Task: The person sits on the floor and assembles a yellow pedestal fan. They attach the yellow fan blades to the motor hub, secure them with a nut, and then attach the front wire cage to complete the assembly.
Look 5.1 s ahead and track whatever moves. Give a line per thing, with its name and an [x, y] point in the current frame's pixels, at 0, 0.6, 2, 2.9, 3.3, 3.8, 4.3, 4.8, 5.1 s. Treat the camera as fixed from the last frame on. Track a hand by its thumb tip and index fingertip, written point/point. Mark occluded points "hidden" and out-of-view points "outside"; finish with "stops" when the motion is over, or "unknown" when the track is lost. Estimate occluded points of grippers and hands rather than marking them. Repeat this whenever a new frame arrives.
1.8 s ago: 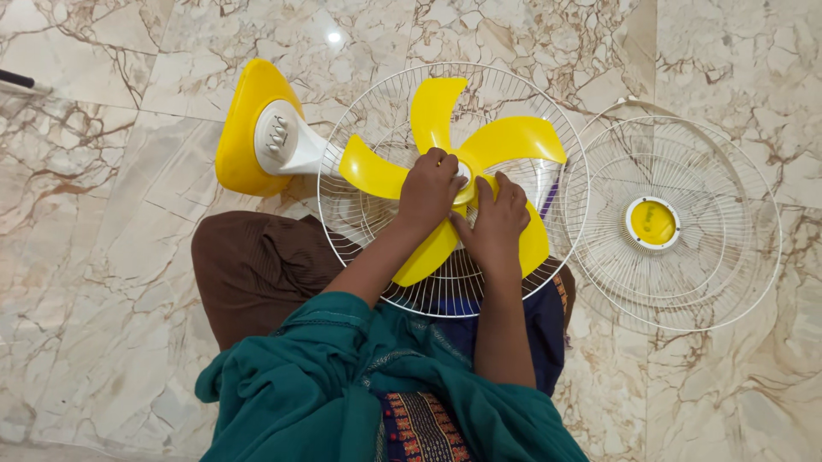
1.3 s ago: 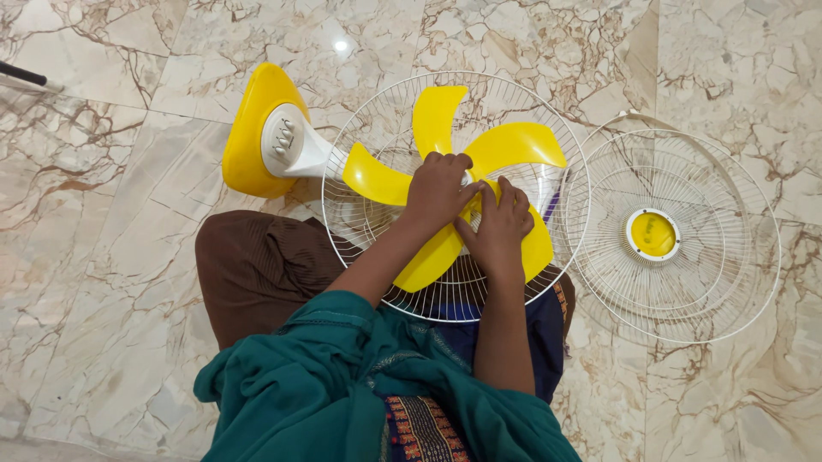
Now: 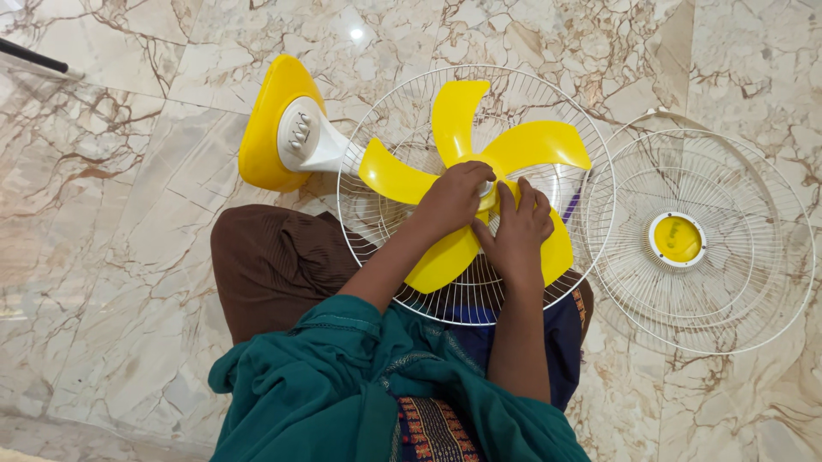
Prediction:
yellow five-blade fan propeller: [475, 184] [479, 185] [473, 176] [487, 207] [488, 213] stops
white blade nut: [480, 184] [482, 183] [476, 174] [488, 204] [494, 209] [496, 209] [496, 207] hidden hidden
left hand: [477, 192]/[492, 176] [482, 187]/[495, 172] [452, 202]/[442, 152] [475, 284]/[463, 229] [467, 310]/[471, 270] [467, 312]/[475, 278] stops
right hand: [473, 224]/[501, 185] [475, 225]/[502, 186] [473, 216]/[503, 177] [483, 208]/[501, 202] [486, 205]/[511, 198] [499, 190]/[511, 200] stops

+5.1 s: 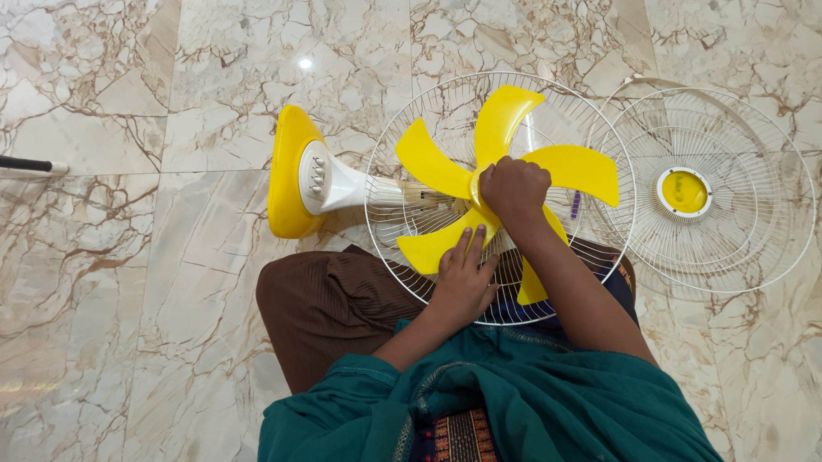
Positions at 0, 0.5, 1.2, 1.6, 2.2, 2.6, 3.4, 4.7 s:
left hand: [495, 289]/[497, 258] [495, 289]/[497, 258] [495, 289]/[497, 258] [495, 290]/[496, 258] [495, 288]/[496, 257] [489, 258]/[489, 232] [473, 259]/[463, 226] [478, 266]/[467, 232]
right hand: [491, 167]/[507, 175] [492, 168]/[507, 176] [492, 169]/[507, 177] [491, 168]/[507, 176] [489, 168]/[506, 175] [491, 181]/[521, 180] [486, 195]/[496, 186] [491, 197]/[500, 167]

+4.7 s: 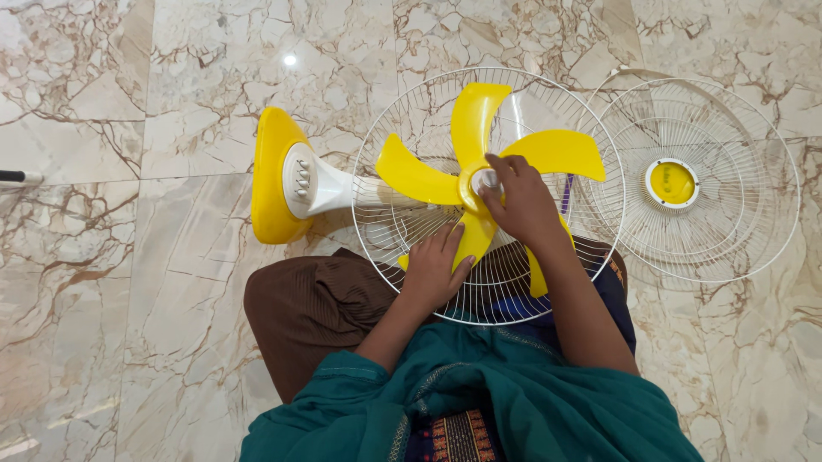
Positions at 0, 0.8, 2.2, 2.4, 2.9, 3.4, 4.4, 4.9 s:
left hand: [471, 260]/[459, 226] [472, 262]/[459, 227] [462, 266]/[450, 220] [461, 271]/[450, 225] [457, 269]/[452, 230] [457, 266]/[454, 229] [492, 307]/[494, 271] [410, 250]/[414, 238]
right hand: [483, 190]/[491, 160] [468, 178]/[494, 174] [469, 194]/[478, 172] [479, 193]/[473, 175] [472, 190]/[479, 169] [473, 185]/[482, 166] [485, 191]/[477, 177] [483, 192]/[473, 177]

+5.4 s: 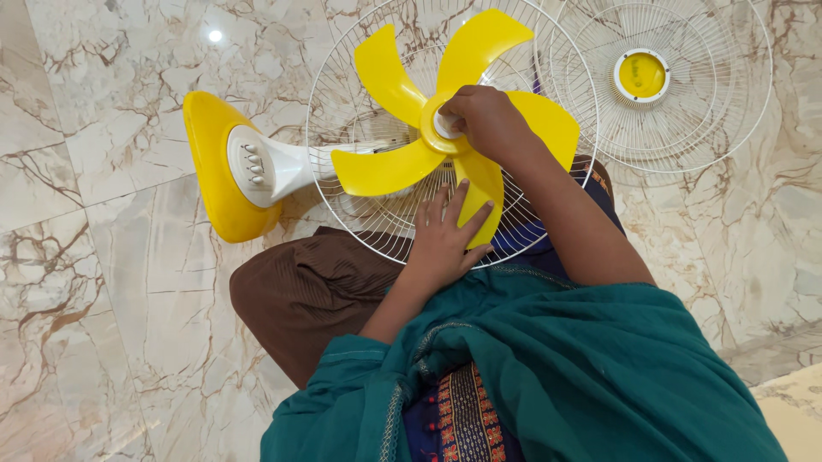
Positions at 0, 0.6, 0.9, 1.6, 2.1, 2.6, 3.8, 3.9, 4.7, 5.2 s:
left hand: [489, 247]/[487, 205] [451, 254]/[468, 223] [403, 229]/[410, 203] [404, 225]/[409, 196] [404, 225]/[409, 198] [405, 227]/[410, 198] [404, 225]/[412, 196] [402, 226]/[408, 196] [258, 196]/[197, 194] [241, 225]/[214, 222]
right hand: [457, 125]/[444, 111] [459, 127]/[448, 117] [463, 132]/[447, 131] [454, 133]/[442, 113] [450, 140]/[444, 112] [458, 121]/[462, 97] [465, 138]/[452, 124] [464, 140]/[452, 126] [451, 136]/[443, 117] [448, 136]/[453, 103]

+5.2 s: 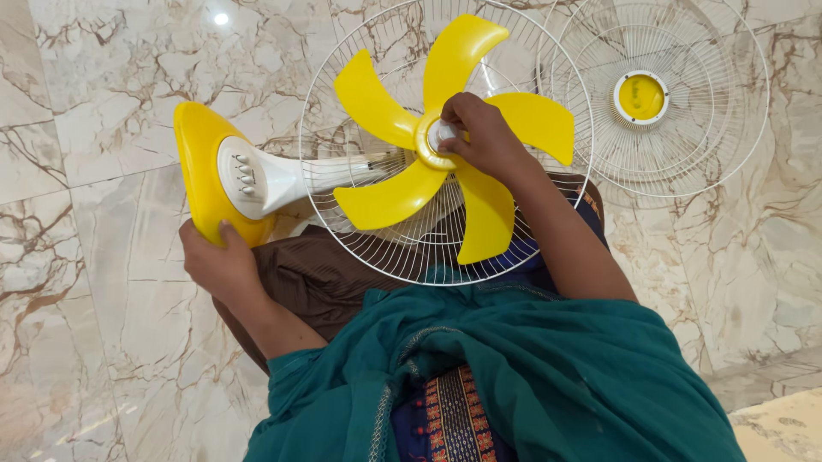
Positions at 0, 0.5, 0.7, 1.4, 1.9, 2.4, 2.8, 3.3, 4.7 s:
left hand: [225, 222]/[198, 217] [449, 192]/[417, 145] [446, 183]/[418, 130] [438, 188]/[422, 124] [433, 183]/[417, 122] [439, 169]/[424, 123] [448, 147]/[453, 113] [450, 141]/[437, 116] [457, 124]/[435, 119]
right hand: [441, 148]/[449, 116] [445, 153]/[445, 132] [446, 150]/[441, 130] [459, 155]/[451, 155] [427, 152]/[424, 128] [448, 140]/[447, 125] [462, 143]/[465, 124] [492, 144]/[512, 106] [499, 145]/[517, 103]

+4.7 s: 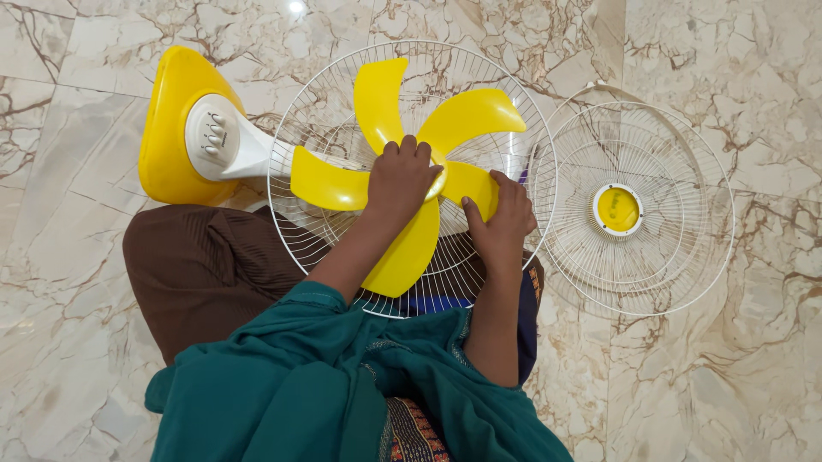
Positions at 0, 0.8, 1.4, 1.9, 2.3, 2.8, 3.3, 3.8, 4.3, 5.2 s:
left hand: [436, 169]/[419, 156] [431, 175]/[409, 156] [434, 163]/[413, 152] [430, 183]/[426, 160] [418, 182]/[399, 170] [390, 202]/[384, 171] [378, 184]/[383, 165] [408, 238]/[399, 184] [414, 258]/[399, 185] [403, 260]/[399, 186]
right hand: [465, 202]/[493, 173] [465, 202]/[494, 173] [467, 200]/[496, 170] [469, 202]/[498, 171] [469, 205]/[498, 174] [424, 186]/[422, 162] [432, 187]/[428, 169] [425, 180]/[437, 162] [423, 183]/[435, 157] [417, 177]/[434, 162]

